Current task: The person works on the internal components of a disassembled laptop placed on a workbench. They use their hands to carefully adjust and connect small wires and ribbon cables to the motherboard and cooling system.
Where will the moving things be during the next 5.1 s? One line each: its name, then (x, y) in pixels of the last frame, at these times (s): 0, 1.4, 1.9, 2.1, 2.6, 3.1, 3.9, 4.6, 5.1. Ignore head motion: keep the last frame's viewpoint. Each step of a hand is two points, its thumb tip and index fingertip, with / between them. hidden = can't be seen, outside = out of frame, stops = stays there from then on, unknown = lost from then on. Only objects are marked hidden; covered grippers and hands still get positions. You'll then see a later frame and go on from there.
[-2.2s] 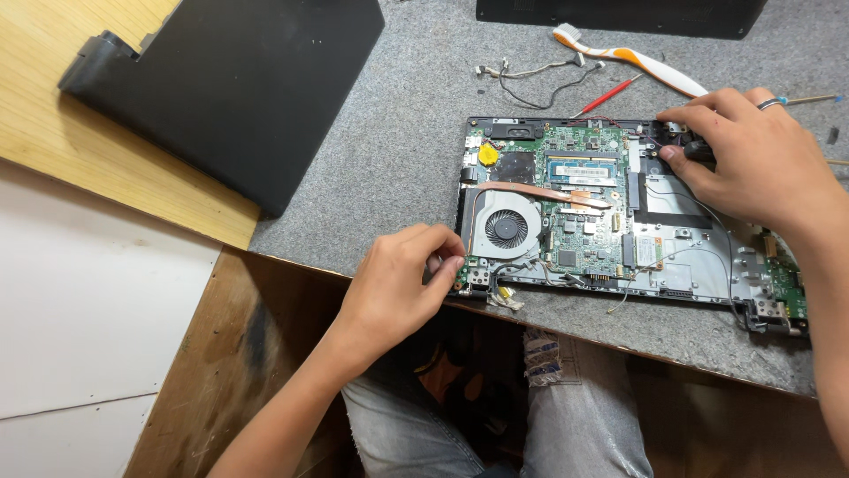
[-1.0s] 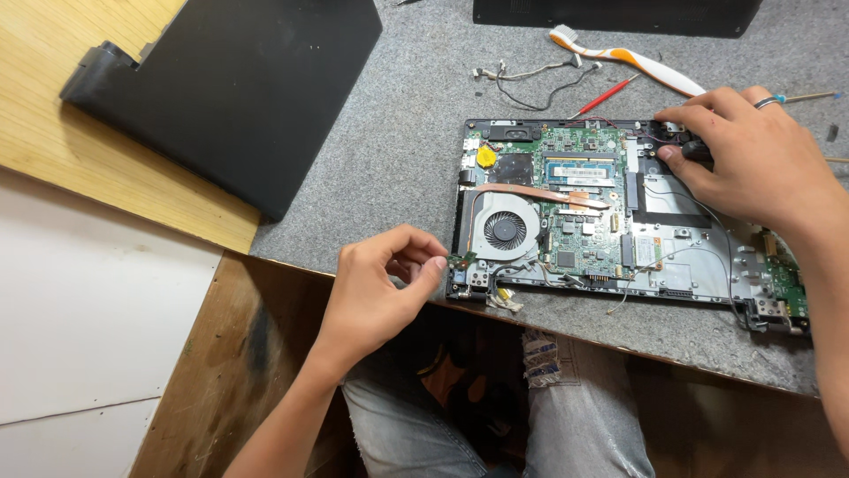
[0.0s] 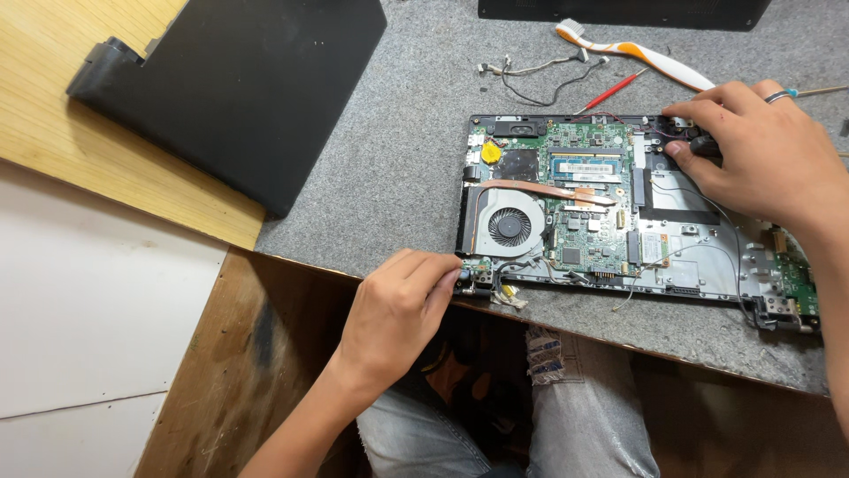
small green circuit board: (468, 271) (479, 269) (478, 267) (484, 271) (499, 283) (519, 298) (539, 320) (444, 260) (463, 267)
left hand: (454, 273)/(458, 268) (458, 274)/(473, 264) (452, 281)/(466, 273) (455, 288)/(466, 280) (456, 293)/(465, 289) (506, 310)/(476, 290) (528, 327)/(495, 374) (427, 271)/(438, 268) (448, 266)/(458, 268)

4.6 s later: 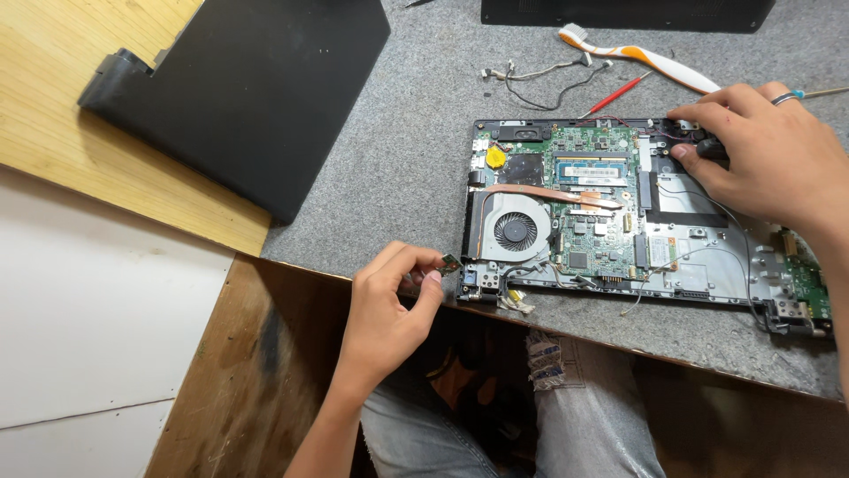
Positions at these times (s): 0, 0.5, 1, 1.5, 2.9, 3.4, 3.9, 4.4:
small green circuit board: (450, 264) (469, 271) (479, 274) (482, 272) (481, 261) (484, 268) stops
left hand: (433, 275)/(444, 272) (454, 270)/(464, 272) (466, 283)/(466, 274) (466, 281)/(469, 273) (463, 272)/(467, 264) (460, 274)/(482, 230) (445, 285)/(480, 266) (473, 273)/(478, 261)

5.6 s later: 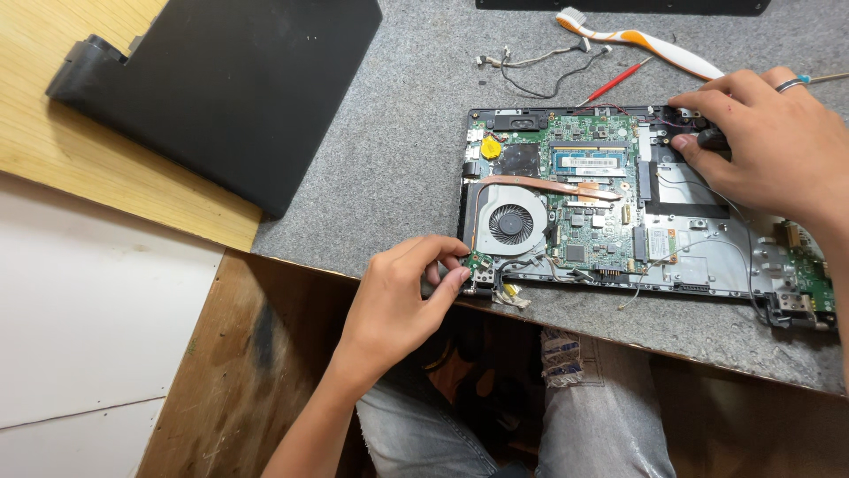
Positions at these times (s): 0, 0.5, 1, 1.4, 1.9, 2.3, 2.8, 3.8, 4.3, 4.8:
left hand: (463, 271)/(465, 257) (458, 263)/(466, 258) (466, 271)/(463, 268) (463, 271)/(459, 262) (466, 269)/(451, 250) (448, 260)/(447, 226) (473, 258)/(469, 235) (451, 275)/(473, 264) (444, 278)/(478, 265) (440, 268)/(466, 272)

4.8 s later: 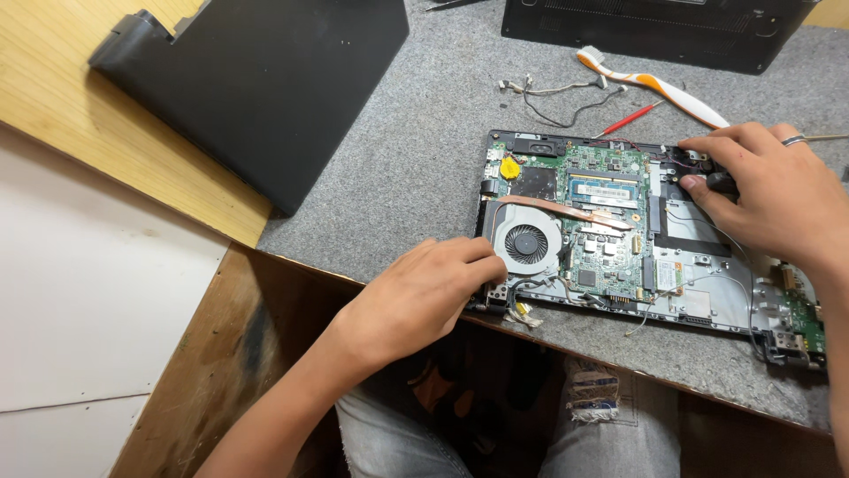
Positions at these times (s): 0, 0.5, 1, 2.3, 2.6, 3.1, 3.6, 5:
small green circuit board: (499, 283) (490, 279) (492, 274) (473, 280) (475, 276) (488, 276) (486, 273) (493, 271)
left hand: (460, 282)/(487, 288) (470, 279)/(493, 282) (471, 255)/(485, 254) (452, 287)/(468, 274) (450, 288)/(465, 274) (462, 299)/(456, 296) (463, 294)/(463, 294) (465, 288)/(476, 279)
right hand: (688, 183)/(683, 146) (687, 183)/(683, 146) (685, 180)/(683, 144) (505, 305)/(481, 283) (511, 297)/(479, 282) (516, 296)/(497, 280) (523, 285)/(497, 273) (544, 289)/(509, 274)

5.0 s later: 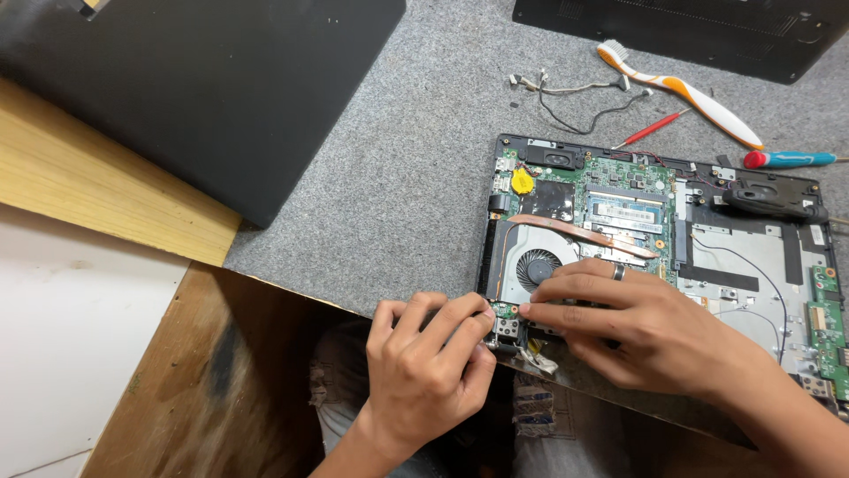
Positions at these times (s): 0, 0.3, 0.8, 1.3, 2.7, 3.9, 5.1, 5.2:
small green circuit board: (505, 311) (503, 310) (502, 310) (493, 311) (494, 310) (491, 312) (638, 245) (604, 252)
left hand: (473, 332)/(486, 322) (472, 330)/(487, 315) (474, 329)/(487, 317) (468, 329)/(477, 314) (471, 329)/(478, 310) (472, 333)/(480, 312) (458, 317)/(466, 312) (460, 316)/(469, 308)
right hand: (562, 332)/(523, 313) (556, 337)/(523, 307) (555, 338)/(520, 307) (549, 335)/(514, 307) (554, 336)/(513, 310) (515, 317)/(509, 304) (663, 259)/(655, 276) (628, 267)/(624, 277)

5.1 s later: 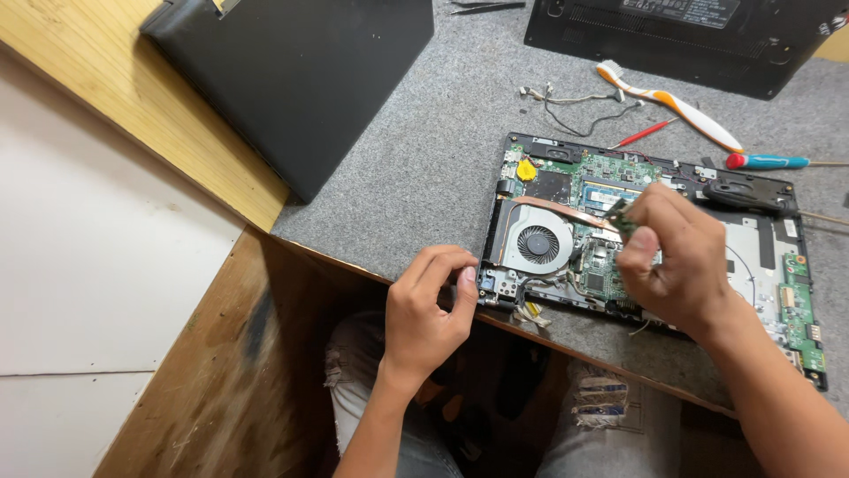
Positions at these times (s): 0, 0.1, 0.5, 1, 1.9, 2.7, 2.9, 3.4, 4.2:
small green circuit board: (621, 218) (592, 225) (534, 261) (536, 254) (517, 263) (513, 276) (511, 274) (501, 272) (495, 275)
left hand: (467, 269)/(473, 266) (468, 268)/(476, 264) (491, 269)/(497, 257) (520, 242)/(526, 247) (505, 251)/(508, 256) (504, 252)/(512, 246) (502, 250)/(509, 246) (490, 276)/(492, 266) (479, 275)/(489, 269)
right hand: (640, 227)/(636, 246) (612, 236)/(610, 247) (557, 253)/(550, 257) (560, 255)/(545, 250) (543, 267)/(536, 258) (530, 278)/(526, 271) (530, 278)/(529, 275) (518, 287)/(518, 279) (517, 287)/(508, 273)

